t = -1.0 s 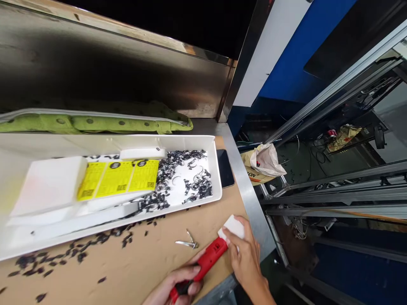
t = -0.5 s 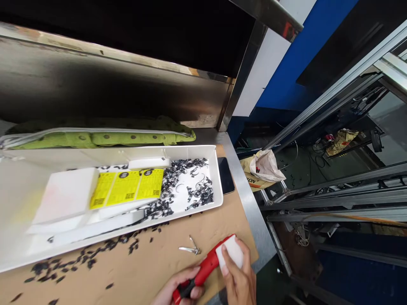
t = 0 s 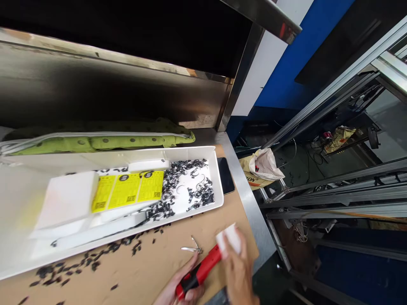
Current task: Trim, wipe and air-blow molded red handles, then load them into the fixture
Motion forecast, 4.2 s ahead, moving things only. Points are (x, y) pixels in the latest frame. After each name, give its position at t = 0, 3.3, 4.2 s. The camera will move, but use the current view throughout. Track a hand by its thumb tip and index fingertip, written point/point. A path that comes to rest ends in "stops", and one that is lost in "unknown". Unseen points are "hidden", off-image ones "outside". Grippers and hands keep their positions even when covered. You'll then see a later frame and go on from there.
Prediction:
red and black molded handle: (200, 273) (363, 217) (343, 221)
left hand: (197, 259)/(207, 273) (371, 236)/(351, 215) (342, 224)/(345, 220)

